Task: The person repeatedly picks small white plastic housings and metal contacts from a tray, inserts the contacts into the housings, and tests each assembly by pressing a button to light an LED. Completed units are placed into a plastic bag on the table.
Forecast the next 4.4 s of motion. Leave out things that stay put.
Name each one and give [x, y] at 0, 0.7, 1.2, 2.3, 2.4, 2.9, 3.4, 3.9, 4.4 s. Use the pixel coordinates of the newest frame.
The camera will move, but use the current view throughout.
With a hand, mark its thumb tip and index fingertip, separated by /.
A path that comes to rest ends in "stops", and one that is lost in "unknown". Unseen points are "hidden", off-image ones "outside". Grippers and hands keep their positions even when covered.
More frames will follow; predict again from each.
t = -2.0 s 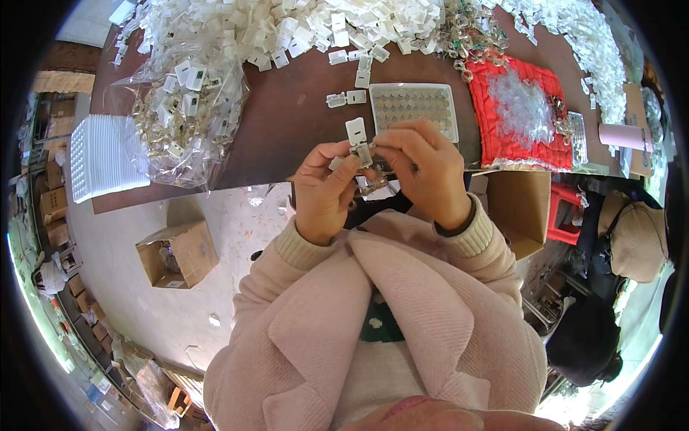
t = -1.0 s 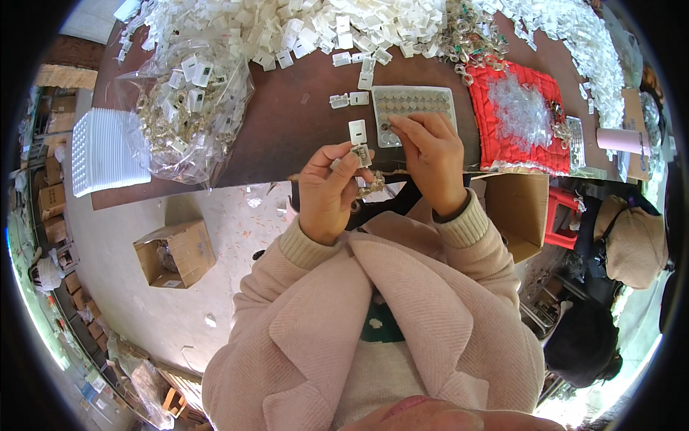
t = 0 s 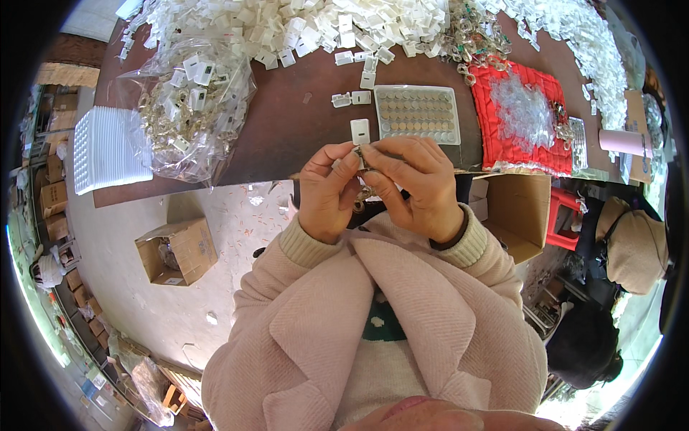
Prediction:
white hinged plastic housing with keychain clasp: [361, 143] [365, 159] [364, 161] [388, 169] [395, 171] [395, 175] [350, 162] [314, 173] [335, 187]
white hinged plastic housing: [352, 99] [352, 99] [352, 99] [352, 99] [352, 99] [352, 99] [352, 99] [331, 106] [349, 144]
left hand: [346, 157]/[351, 146] [345, 157]/[359, 149] [344, 153]/[359, 155] [373, 169]/[381, 156] [379, 169]/[387, 156] [381, 174]/[383, 161] [336, 153]/[348, 145] [306, 150]/[319, 147] [343, 153]/[351, 148]
right hand: [377, 172]/[371, 152] [375, 173]/[372, 157] [373, 170]/[371, 157] [499, 133]/[501, 127] [465, 149]/[465, 144] [410, 170]/[411, 162] [378, 141]/[376, 132] [340, 127]/[339, 124] [477, 74]/[483, 64]

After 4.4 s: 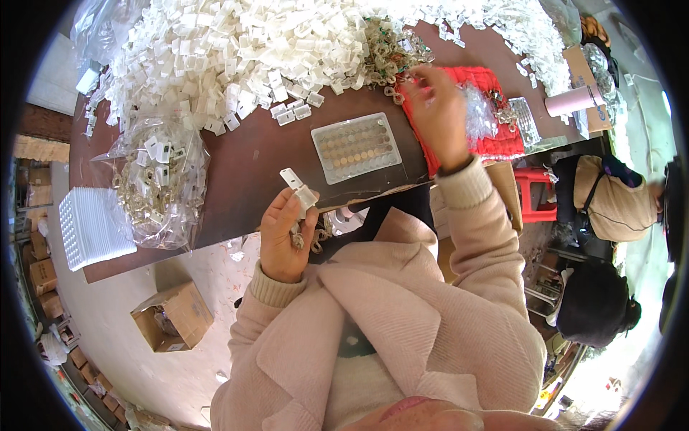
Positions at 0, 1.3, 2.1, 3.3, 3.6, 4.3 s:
white hinged plastic housing with keychain clasp: [296, 230] [306, 231] [301, 224] [287, 218] stops
white hinged plastic housing: [299, 189] [315, 189] [332, 207] [301, 197] [295, 191] [298, 191]
metal keychain clasp with green LED board: hidden [424, 130] [341, 201] [326, 207] [329, 206] [338, 208]
left hand: [295, 198]/[303, 192] [307, 202]/[313, 186] [332, 221]/[326, 204] [313, 213]/[300, 198] [306, 212]/[290, 199] [305, 210]/[288, 201]
right hand: [401, 92]/[405, 81] [422, 128]/[427, 114] [349, 201]/[343, 194] [330, 207]/[324, 195] [324, 214]/[314, 200] [325, 206]/[326, 194]

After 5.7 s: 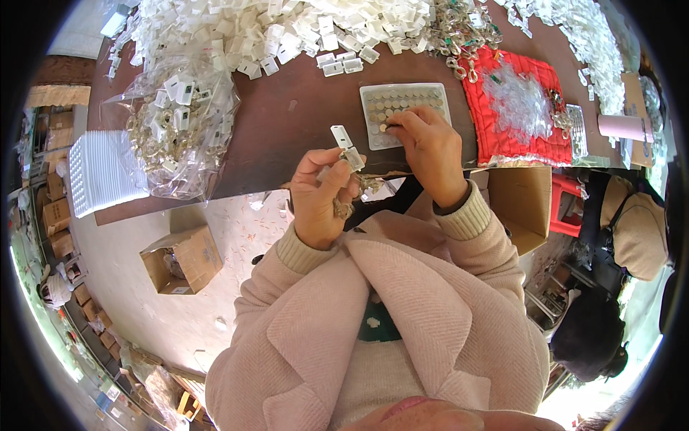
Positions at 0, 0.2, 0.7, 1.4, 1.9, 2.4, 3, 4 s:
white hinged plastic housing: [348, 149] [352, 146] [360, 149] [353, 146] [355, 152] [351, 150] [357, 169] [365, 170]
metal keychain clasp with green LED board: [365, 181] [365, 180] [373, 183] [372, 185] [371, 187] [367, 193] [369, 197] [378, 209]
left hand: [338, 164]/[336, 153] [341, 162]/[338, 150] [351, 171]/[348, 153] [341, 163]/[339, 151] [347, 169]/[346, 157] [339, 165]/[342, 154] [338, 171]/[345, 156] [346, 159]/[360, 147]
right hand: [397, 128]/[395, 119] [390, 131]/[388, 122] [378, 163]/[367, 149] [395, 133]/[387, 124] [371, 160]/[370, 151] [366, 184]/[360, 163] [365, 171]/[367, 154] [377, 182]/[377, 172]

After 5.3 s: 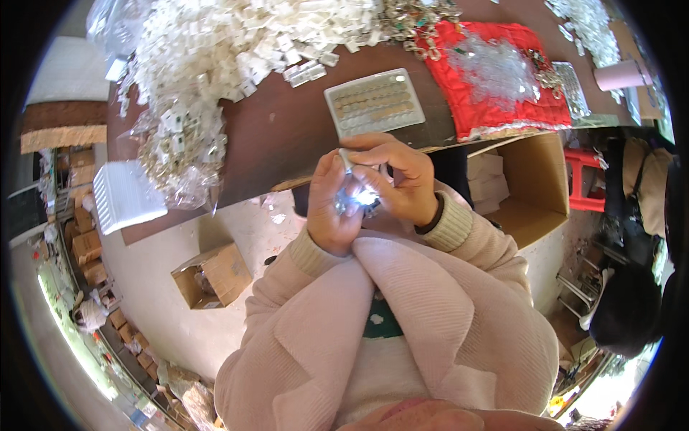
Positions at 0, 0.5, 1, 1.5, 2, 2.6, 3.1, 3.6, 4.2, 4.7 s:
white hinged plastic housing: [346, 163] [365, 165] [370, 164] [365, 166] [359, 169] [141, 147] hidden hidden hidden hidden
white hinged plastic housing: [308, 75] [308, 75] [308, 75] [308, 75] [308, 75] [308, 75] [308, 75] [294, 129] [322, 146] [352, 160]
metal keychain clasp with green LED board: [365, 196] [378, 198] [378, 193] [373, 189] [365, 196] [135, 172] hidden hidden hidden hidden
metal keychain clasp with green LED board: hidden hidden hidden hidden hidden hidden hidden hidden [464, 55] [375, 135]
left hand: [330, 161]/[344, 152] [345, 163]/[353, 150] [353, 165]/[357, 152] [348, 169]/[351, 157] [345, 171]/[347, 162] [153, 153]/[143, 145] [158, 165]/[146, 155] [299, 142]/[288, 121] [323, 155]/[321, 138] [347, 177]/[351, 146]
right hand: [357, 173]/[350, 158] [473, 104]/[473, 92] [461, 103]/[461, 98] [382, 160]/[379, 155] [378, 160]/[373, 156] [373, 150]/[368, 138] [348, 65]/[343, 62] [319, 127]/[315, 118] [463, 55]/[467, 46] [402, 130]/[388, 110]

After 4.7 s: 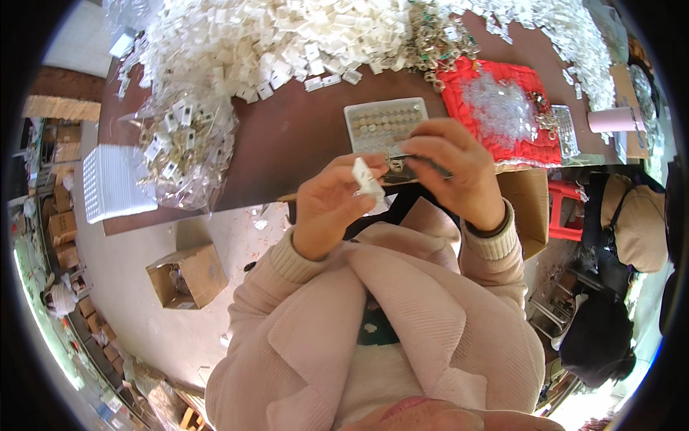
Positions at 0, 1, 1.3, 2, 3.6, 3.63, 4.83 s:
white hinged plastic housing: [368, 181] [334, 177] [326, 169] [325, 162] [318, 156] stops
metal keychain clasp with green LED board: [395, 161] [355, 162] [356, 173] [359, 185] stops
left hand: [366, 198]/[371, 169] [335, 193]/[339, 162] [334, 189]/[327, 162] [333, 187]/[314, 175] [325, 177]/[309, 167] [325, 178]/[308, 169] [320, 181]/[306, 172]
right hand: [419, 159]/[413, 140] [368, 170]/[362, 153] [365, 175]/[361, 164] [350, 191]/[344, 176] [344, 186]/[337, 168] [344, 185]/[337, 166] [345, 182]/[350, 157]

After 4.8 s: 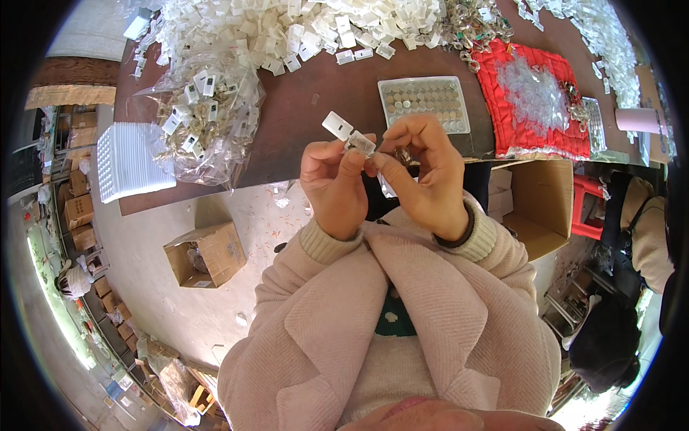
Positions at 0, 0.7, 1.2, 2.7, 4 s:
white hinged plastic housing: [349, 135] [357, 131] [369, 135] [392, 140] [367, 132]
metal keychain clasp with green LED board: [396, 156] [379, 174] [386, 178] [391, 187] [379, 176]
left hand: [353, 157]/[338, 147] [350, 148]/[346, 137] [354, 150]/[356, 135] [376, 151]/[381, 145] [355, 144]/[358, 133]
right hand: [380, 158]/[387, 132] [433, 123]/[430, 112] [432, 122]/[427, 112] [406, 158]/[396, 143] [395, 124]/[390, 114]

